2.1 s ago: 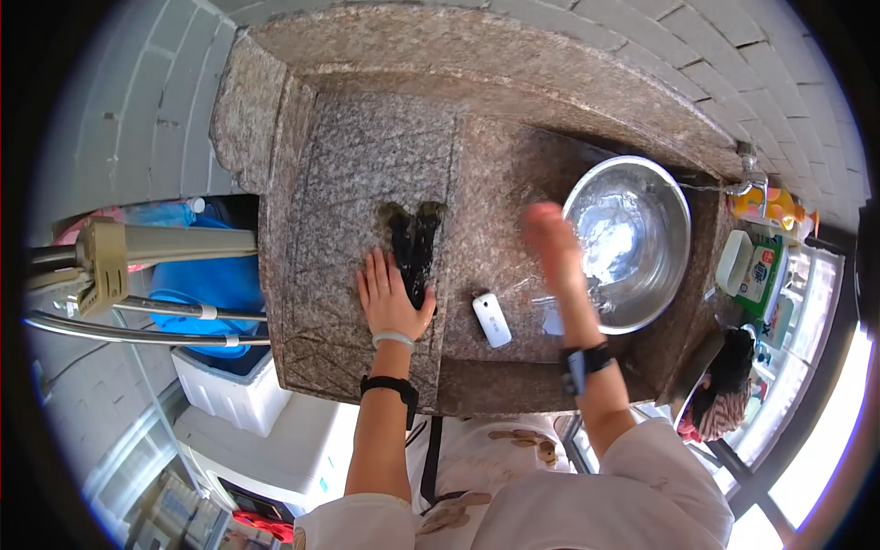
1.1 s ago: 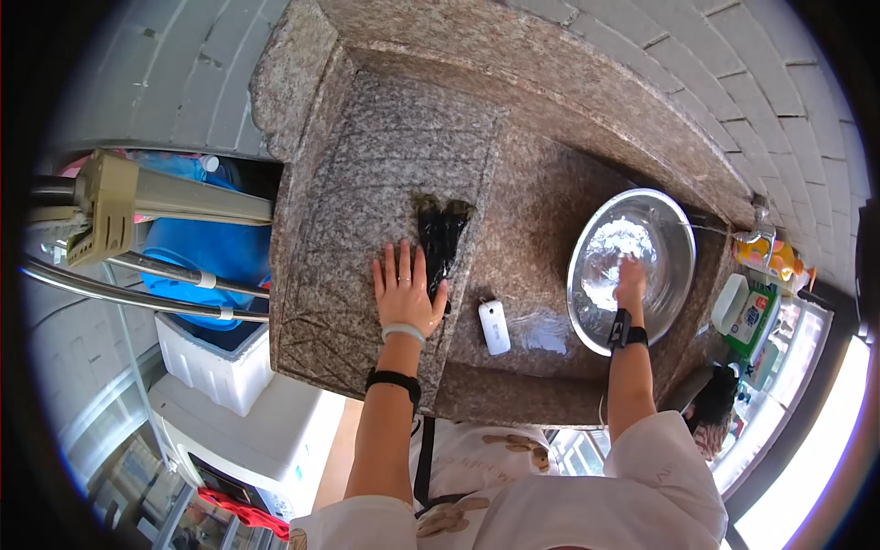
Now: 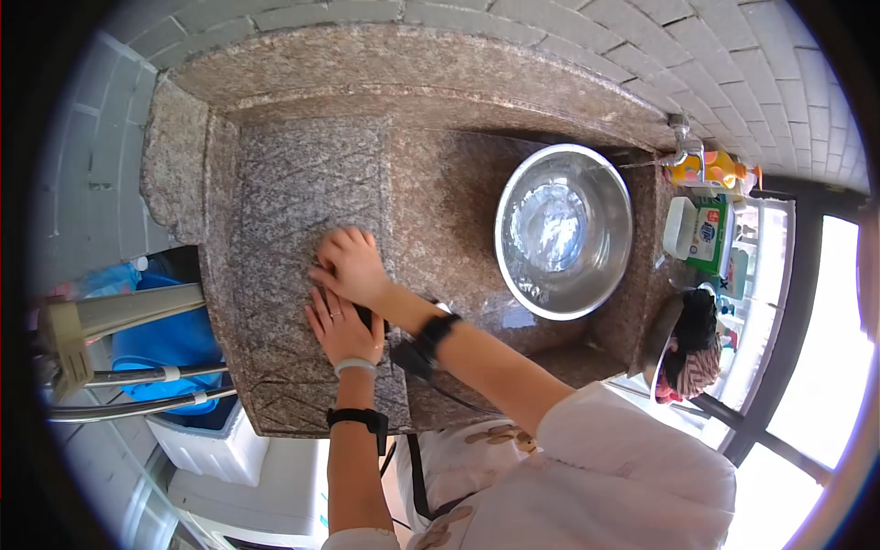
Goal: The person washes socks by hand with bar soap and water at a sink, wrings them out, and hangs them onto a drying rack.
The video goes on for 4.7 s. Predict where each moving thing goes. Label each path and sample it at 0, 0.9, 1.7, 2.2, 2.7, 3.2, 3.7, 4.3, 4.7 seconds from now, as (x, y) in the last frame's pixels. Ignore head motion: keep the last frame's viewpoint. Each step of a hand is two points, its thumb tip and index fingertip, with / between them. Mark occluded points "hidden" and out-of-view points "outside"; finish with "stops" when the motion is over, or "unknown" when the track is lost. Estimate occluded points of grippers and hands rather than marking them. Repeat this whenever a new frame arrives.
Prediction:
black sock: hidden hidden (426, 290) (473, 283) (491, 284) (479, 291) (478, 282) stops
left hand: (375, 308)/(334, 282) (382, 322)/(332, 286) (400, 289)/(396, 281) (454, 283)/(449, 280) (479, 289)/(474, 272) (446, 307)/(453, 295) (469, 291)/(468, 272) stops
right hand: (323, 274)/(335, 275) (335, 265)/(344, 276) (570, 257)/(556, 253) (582, 236)/(572, 227) (506, 283)/(495, 275) (499, 284)/(507, 265) (573, 239)/(566, 234) (561, 247)/(551, 238) (527, 271)/(508, 272)

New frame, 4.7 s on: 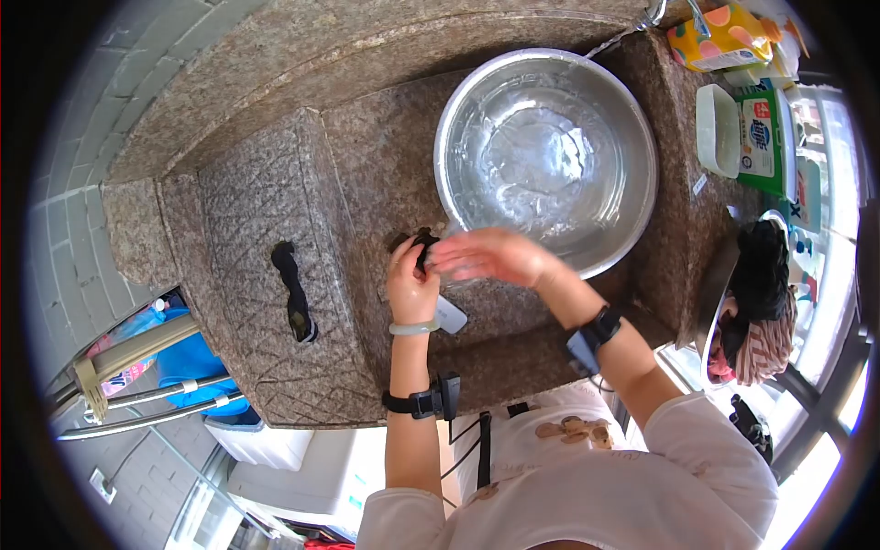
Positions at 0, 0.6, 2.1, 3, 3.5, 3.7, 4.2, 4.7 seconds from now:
black sock: (425, 250) (417, 268) (422, 247) (415, 246) (410, 255) (413, 255) (415, 254) (421, 249)
left hand: (427, 264)/(421, 246) (375, 302)/(383, 288) (413, 256)/(406, 239) (412, 261)/(403, 246) (413, 267)/(401, 255) (421, 269)/(404, 253) (425, 269)/(402, 249) (412, 273)/(406, 254)
right hand: (466, 236)/(448, 240) (442, 260)/(452, 252) (560, 171)/(553, 164) (489, 209)/(464, 219) (557, 169)/(548, 166) (482, 210)/(461, 234) (561, 164)/(551, 158) (441, 255)/(449, 239)

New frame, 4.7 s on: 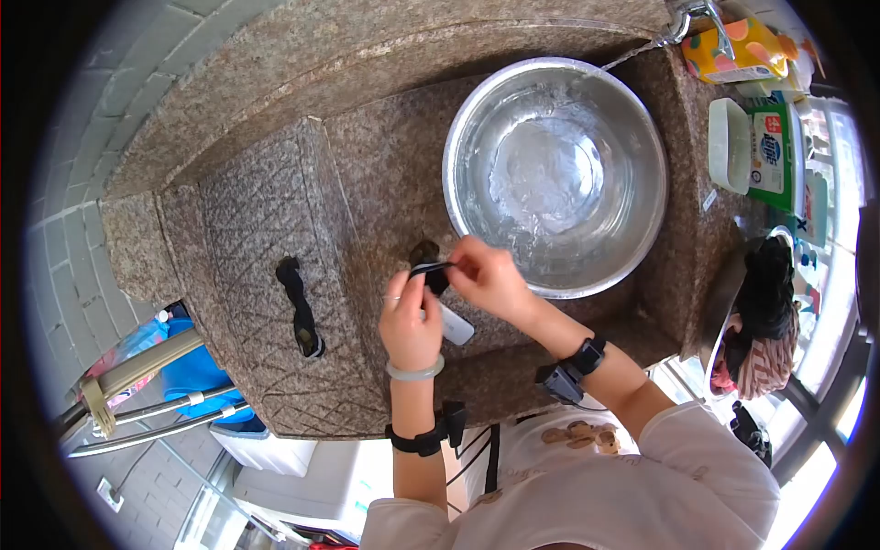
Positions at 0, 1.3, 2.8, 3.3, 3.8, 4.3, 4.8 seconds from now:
black sock: (430, 269) (422, 275) (428, 257) (419, 282) (401, 334) (399, 324) (423, 320)
left hand: (420, 293)/(415, 275) (438, 306)/(420, 282) (447, 271)/(423, 251) (432, 324)/(410, 292) (367, 379)/(376, 348) (369, 354)/(391, 324) (420, 328)/(428, 307)
right hand: (451, 276)/(458, 259) (596, 166)/(577, 165) (576, 165)/(561, 162) (501, 223)/(471, 219) (427, 278)/(403, 289) (394, 389)/(401, 368) (401, 364)/(431, 368)

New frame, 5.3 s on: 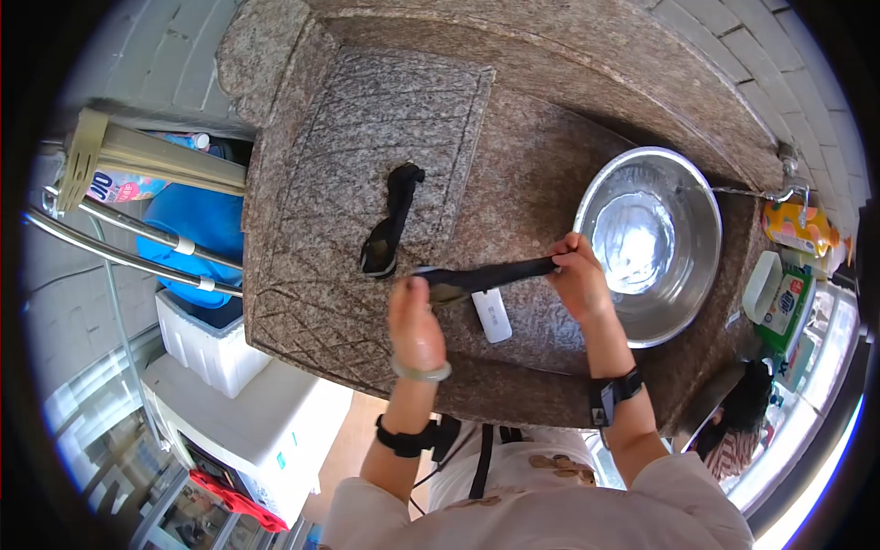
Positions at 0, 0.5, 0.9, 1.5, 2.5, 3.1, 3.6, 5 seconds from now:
black sock: (484, 278) (324, 236) stops
black sock: (392, 221) (392, 221) (392, 221) (433, 203) (521, 272) (518, 264) (519, 270) (534, 257)
left hand: (417, 285)/(425, 280) (302, 305)/(294, 270) (369, 299)/(357, 279) (454, 259)/(455, 252) (517, 279)/(514, 267) (493, 285)/(499, 272) (511, 285)/(510, 263) (533, 275)/(535, 240)
right hand: (566, 241)/(565, 244) (530, 245)/(536, 193) (672, 255)/(664, 246) (545, 264)/(499, 255) (538, 270)/(540, 263) (540, 280)/(548, 274) (535, 288)/(543, 284) (636, 248)/(619, 251)

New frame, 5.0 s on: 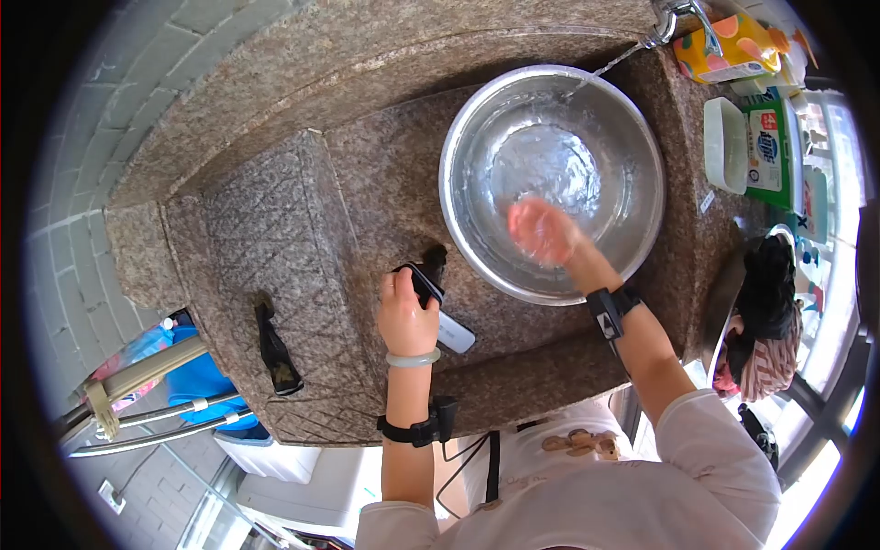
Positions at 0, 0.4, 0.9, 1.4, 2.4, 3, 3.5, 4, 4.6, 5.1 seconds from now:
black sock: (428, 278) (424, 279) (427, 285) (419, 284) (431, 285) (423, 289) (421, 285) (426, 292) (417, 293) (420, 298)
left hand: (430, 298)/(409, 270) (425, 303)/(407, 272) (429, 306)/(412, 276) (418, 304)/(400, 280) (429, 306)/(414, 283) (424, 311)/(401, 287) (424, 309)/(405, 282) (415, 319)/(402, 289) (419, 329)/(397, 299) (421, 325)/(403, 293)
right hand: (535, 200)/(517, 214) (498, 231)/(481, 219) (483, 240)/(461, 258) (570, 176)/(567, 170) (544, 198)/(526, 205) (553, 194)/(549, 182) (465, 275)/(438, 282) (453, 291)/(455, 262) (444, 316)/(446, 292) (570, 186)/(555, 184)

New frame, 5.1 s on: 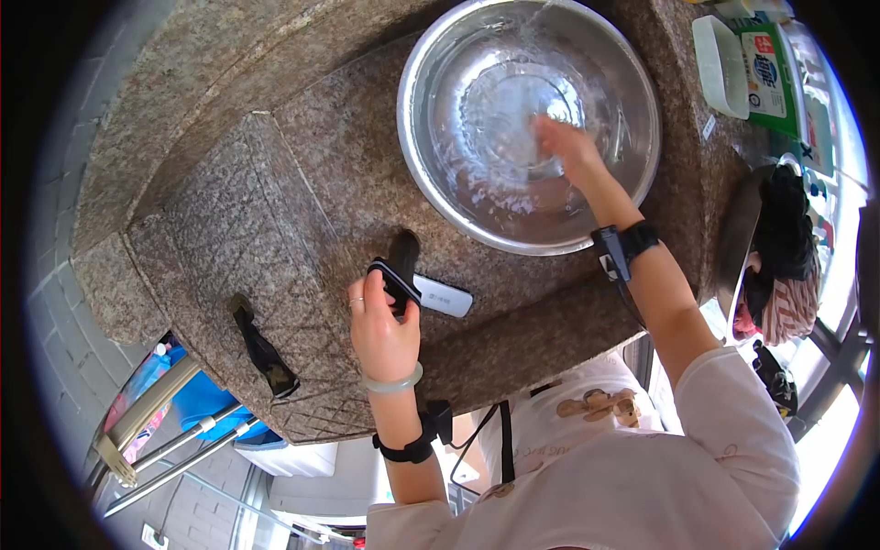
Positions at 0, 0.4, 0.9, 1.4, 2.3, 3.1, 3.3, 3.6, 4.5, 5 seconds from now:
black sock: (263, 351) (263, 351) (263, 351) (263, 351) (263, 351) (263, 351) (263, 351) (263, 351) (275, 317) (273, 290)
black sock: (399, 271) (399, 248) (399, 265) (397, 296) (418, 287) (427, 307) (372, 318) (314, 352) (311, 330) (296, 295)
left hand: (406, 301)/(378, 269) (415, 283)/(385, 253) (404, 292)/(376, 268) (404, 354)/(367, 327) (358, 302)/(385, 268) (373, 299)/(393, 299) (310, 375)/(306, 359) (284, 420)/(266, 407) (285, 403)/(275, 398) (296, 363)/(276, 359)
right hand: (552, 120)/(535, 121) (432, 255)/(404, 266) (538, 133)/(522, 141) (449, 220)/(423, 216) (386, 387)/(385, 372) (414, 243)/(422, 283) (393, 255)/(388, 243) (305, 301)/(289, 280) (241, 254)/(252, 262) (499, 92)/(489, 82)

